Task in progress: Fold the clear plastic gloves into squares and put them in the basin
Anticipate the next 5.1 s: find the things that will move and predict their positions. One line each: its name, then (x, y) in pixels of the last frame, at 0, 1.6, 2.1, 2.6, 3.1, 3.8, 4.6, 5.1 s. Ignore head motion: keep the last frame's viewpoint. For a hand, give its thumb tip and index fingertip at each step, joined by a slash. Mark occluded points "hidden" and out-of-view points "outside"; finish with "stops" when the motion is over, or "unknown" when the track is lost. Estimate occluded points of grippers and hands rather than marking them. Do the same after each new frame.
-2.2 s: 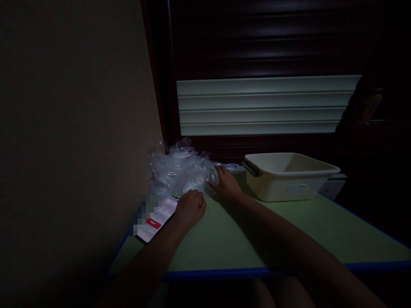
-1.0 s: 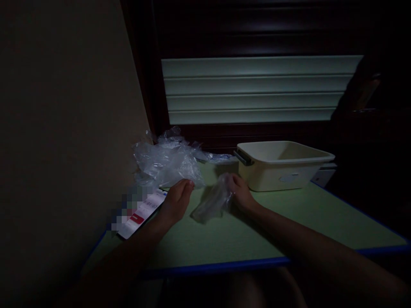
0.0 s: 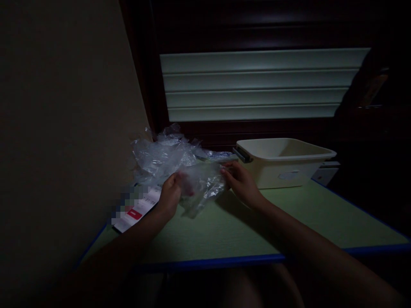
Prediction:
clear plastic glove: (202, 187) (226, 191) (226, 185) (212, 185) (207, 183) (210, 193) (207, 197) (201, 194)
left hand: (186, 172)/(188, 178) (196, 205)/(220, 192) (213, 206)/(217, 187) (191, 179)/(191, 180) (193, 183)/(193, 184) (204, 186)/(206, 184) (203, 186)/(210, 194) (187, 176)/(195, 176)
right hand: (221, 171)/(221, 170) (227, 169)/(221, 169) (234, 164)/(228, 173) (235, 161)/(229, 171) (210, 184)/(230, 148) (229, 165)/(226, 172) (225, 164)/(227, 174) (218, 177)/(220, 179)

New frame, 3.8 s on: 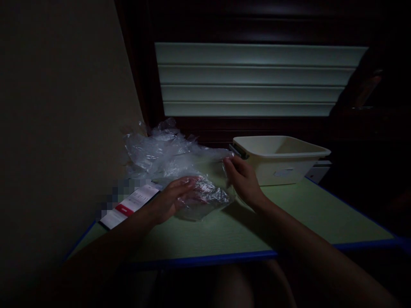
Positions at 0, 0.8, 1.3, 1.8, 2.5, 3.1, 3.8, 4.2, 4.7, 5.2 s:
clear plastic glove: (204, 190) (201, 194) (195, 191) (200, 194) (207, 200) (207, 204) (213, 209) (219, 210) (223, 207) (219, 202)
left hand: (198, 183)/(200, 181) (198, 182)/(204, 191) (182, 172)/(189, 172) (187, 171)/(194, 164) (194, 180)/(191, 176) (186, 187)/(186, 174) (202, 208)/(201, 188) (204, 210)/(206, 192) (204, 215)/(208, 194) (203, 211)/(210, 194)
right hand: (224, 161)/(222, 168) (221, 161)/(222, 170) (213, 174)/(215, 176) (228, 158)/(228, 161) (230, 175)/(227, 168) (236, 174)/(236, 173) (216, 203)/(211, 185) (222, 203)/(212, 184) (228, 186)/(220, 182) (223, 230)/(218, 240)

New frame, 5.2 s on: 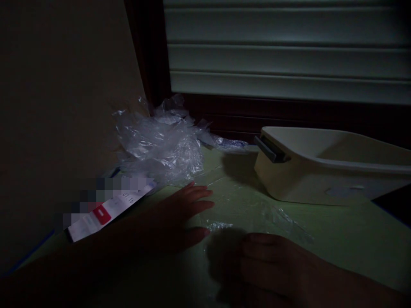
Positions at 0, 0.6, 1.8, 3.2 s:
clear plastic glove: (231, 228) (232, 231) (227, 237) (224, 236)
left hand: (204, 233)/(218, 208) (196, 223)/(214, 210) (204, 223)/(197, 234) (205, 261)/(194, 258)
right hand: outside/(222, 306) (239, 302)/(221, 305) (245, 218)/(234, 203) (237, 241)/(232, 243)

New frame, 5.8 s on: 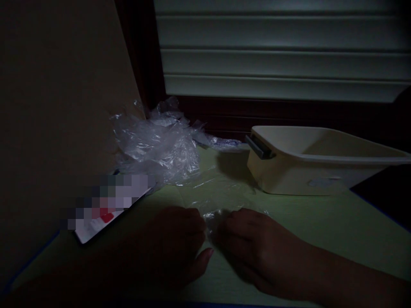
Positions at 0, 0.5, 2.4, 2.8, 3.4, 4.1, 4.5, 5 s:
clear plastic glove: (217, 212) (218, 212) (231, 218) (231, 220) (229, 218) (229, 216) stops
right hand: (228, 250)/(221, 253) (228, 254)/(221, 256) (251, 235)/(243, 238) (246, 239)/(242, 249) (246, 235)/(234, 242) (240, 239)/(232, 234) (240, 224)/(231, 227) (239, 227)/(231, 217)

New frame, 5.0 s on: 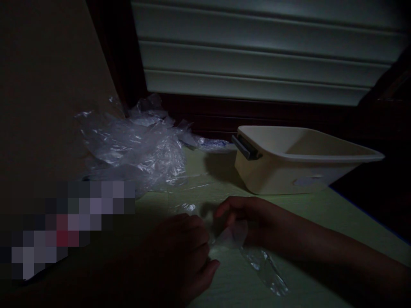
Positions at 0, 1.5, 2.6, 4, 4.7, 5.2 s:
left hand: (214, 257)/(203, 265) (216, 288)/(219, 266) (219, 285)/(212, 272) (215, 287)/(212, 271) (217, 290)/(208, 277) unknown
right hand: (227, 238)/(218, 227) (231, 213)/(227, 205) (222, 215)/(219, 218) (241, 266)/(235, 272) (251, 272)/(255, 290) (243, 247)/(240, 256)

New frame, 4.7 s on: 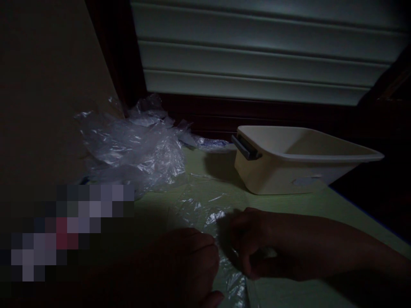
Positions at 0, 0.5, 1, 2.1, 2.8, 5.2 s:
clear plastic glove: (215, 227) (212, 222) (210, 220) (210, 220) (210, 220) (215, 225)
right hand: (250, 272)/(255, 290) (243, 247)/(240, 256) (232, 239)/(235, 244) (228, 247)/(215, 253) (233, 252)/(219, 253) (253, 307)/outside

